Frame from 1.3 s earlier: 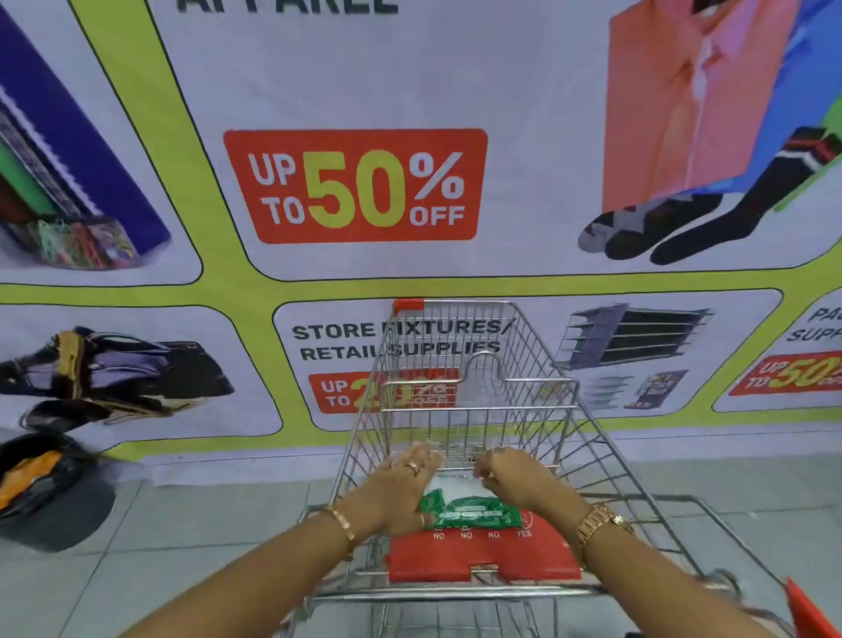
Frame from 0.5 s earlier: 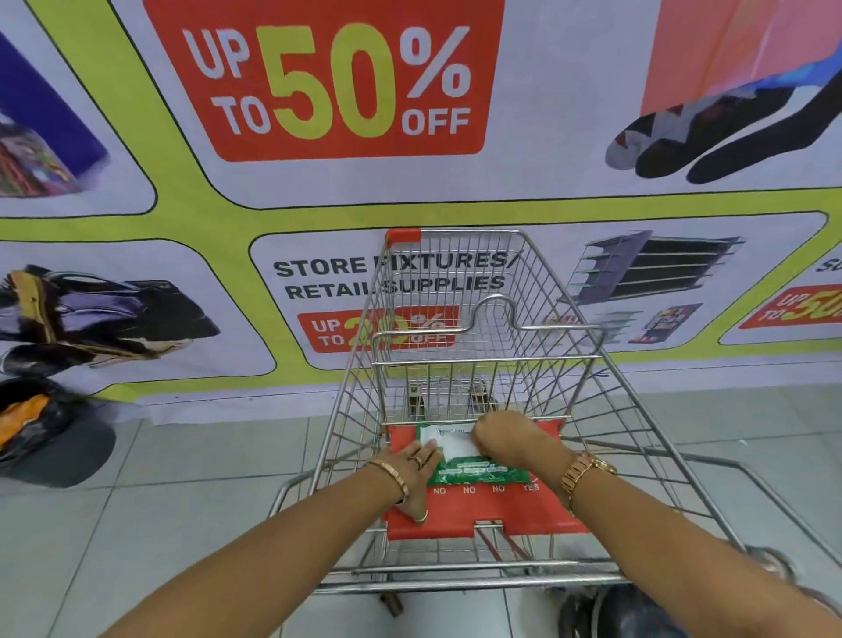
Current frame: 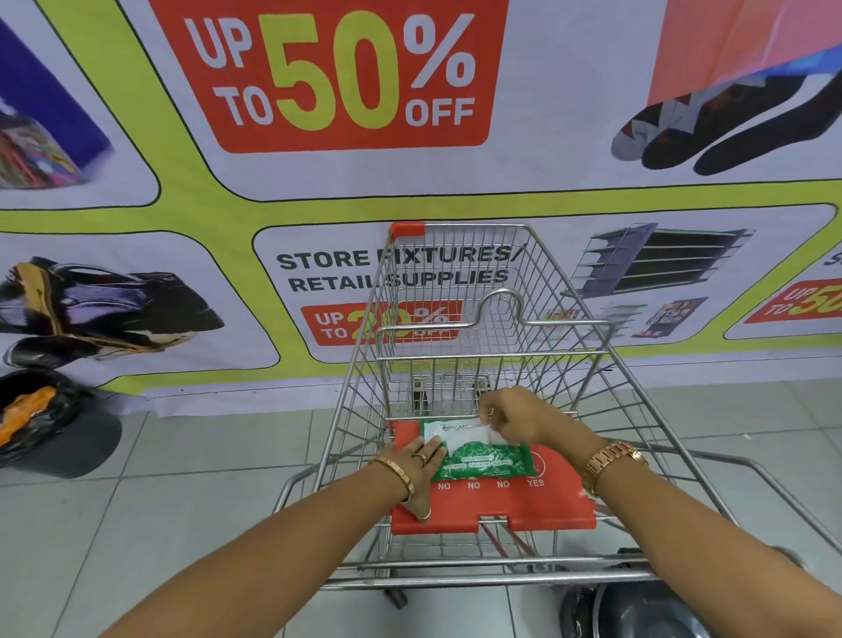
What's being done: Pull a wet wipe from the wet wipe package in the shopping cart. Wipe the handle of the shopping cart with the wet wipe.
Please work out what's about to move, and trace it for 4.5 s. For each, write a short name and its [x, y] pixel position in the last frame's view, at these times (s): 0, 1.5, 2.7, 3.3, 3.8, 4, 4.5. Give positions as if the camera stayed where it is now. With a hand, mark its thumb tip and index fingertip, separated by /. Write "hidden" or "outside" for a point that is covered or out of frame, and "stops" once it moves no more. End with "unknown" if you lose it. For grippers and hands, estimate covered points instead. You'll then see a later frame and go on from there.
white wet wipe: [479, 431] [499, 422] [481, 426] [480, 422] [550, 416] [551, 399] [544, 394]
left hand: [423, 512]/[443, 446] [434, 496]/[448, 440] [462, 446]/[453, 430] [440, 428]/[449, 435] [433, 443]/[434, 443] [433, 446]/[446, 457] [476, 386]/[477, 394]
right hand: [511, 422]/[486, 425] [505, 390]/[510, 403] [497, 429]/[505, 410] [507, 431]/[506, 415] [558, 401]/[569, 400] [566, 391]/[577, 389] [557, 383]/[561, 383]

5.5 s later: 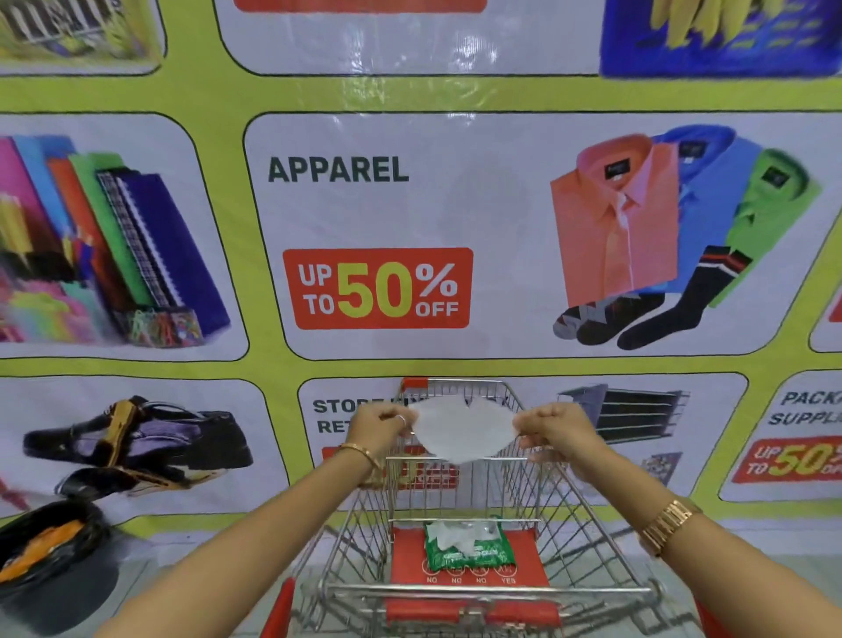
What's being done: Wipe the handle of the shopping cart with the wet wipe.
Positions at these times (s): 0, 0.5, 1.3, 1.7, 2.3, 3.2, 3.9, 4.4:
white wet wipe: [463, 429] [481, 522] outside outside outside outside outside outside
left hand: [408, 415]/[412, 419] [384, 509]/[385, 517] outside [305, 568]/[291, 568] [332, 567]/[319, 527] [326, 576]/[315, 533] stops
right hand: [516, 423]/[515, 425] [565, 495]/[567, 504] outside outside/[481, 623] outside outside outside outside

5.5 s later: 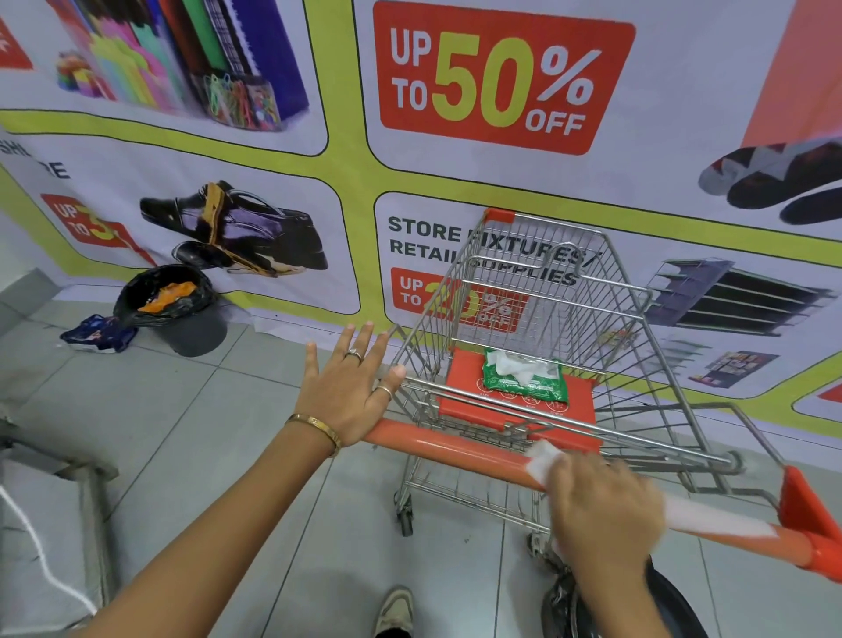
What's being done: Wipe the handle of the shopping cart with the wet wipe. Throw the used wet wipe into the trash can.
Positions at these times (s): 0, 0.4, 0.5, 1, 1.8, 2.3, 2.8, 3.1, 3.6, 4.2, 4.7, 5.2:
white wet wipe: [664, 508] [514, 456] [560, 471] [502, 454] [635, 491] [588, 487] [620, 500] [671, 513] [641, 506] [546, 477] [638, 503] [494, 402]
left hand: [398, 366]/[384, 324] [398, 364]/[383, 323] [396, 364]/[382, 323] [395, 362]/[379, 324] [391, 359]/[376, 322] [395, 364]/[381, 328] [397, 364]/[380, 329] [402, 367]/[383, 330] [402, 366]/[381, 331] [397, 362]/[381, 329] [398, 361]/[382, 329] [407, 314]/[396, 302]
right hand: [570, 457]/[566, 488] [462, 430]/[464, 463] [514, 454]/[514, 483] [447, 429]/[450, 458] [562, 465]/[558, 495] [504, 451]/[502, 463] [536, 465]/[534, 462] [569, 460]/[563, 457] [547, 460]/[541, 461] [459, 440]/[461, 447] [540, 449]/[532, 455] [518, 376]/[498, 379]

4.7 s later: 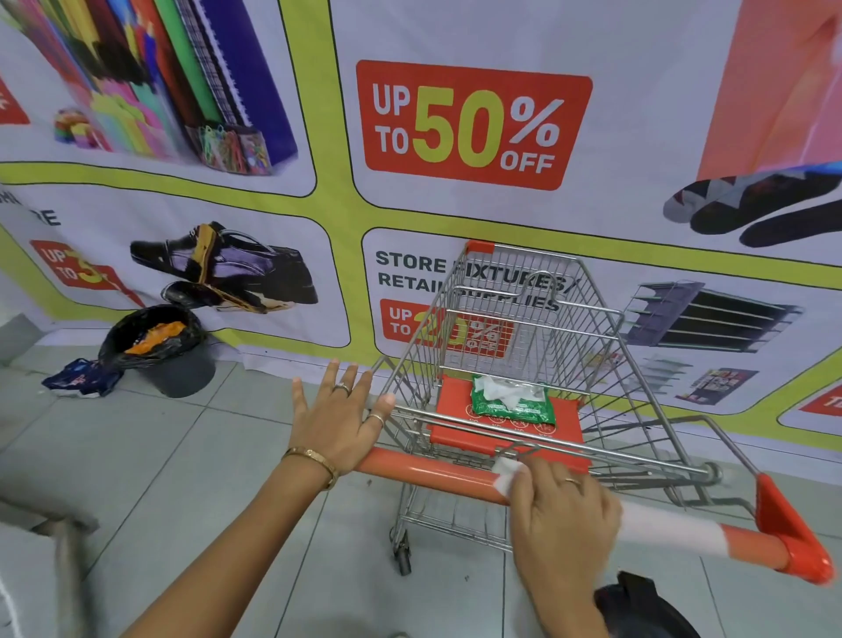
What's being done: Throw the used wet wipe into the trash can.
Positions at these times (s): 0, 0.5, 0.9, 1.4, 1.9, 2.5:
white wet wipe: [624, 521] [479, 428] [572, 355] [810, 467] outside outside
left hand: [387, 392]/[371, 362] [395, 347]/[384, 335] [513, 367]/[533, 384] [682, 432]/[700, 453] outside outside
right hand: [527, 473]/[521, 479] [500, 402]/[481, 406] [645, 306]/[625, 289] outside outside outside

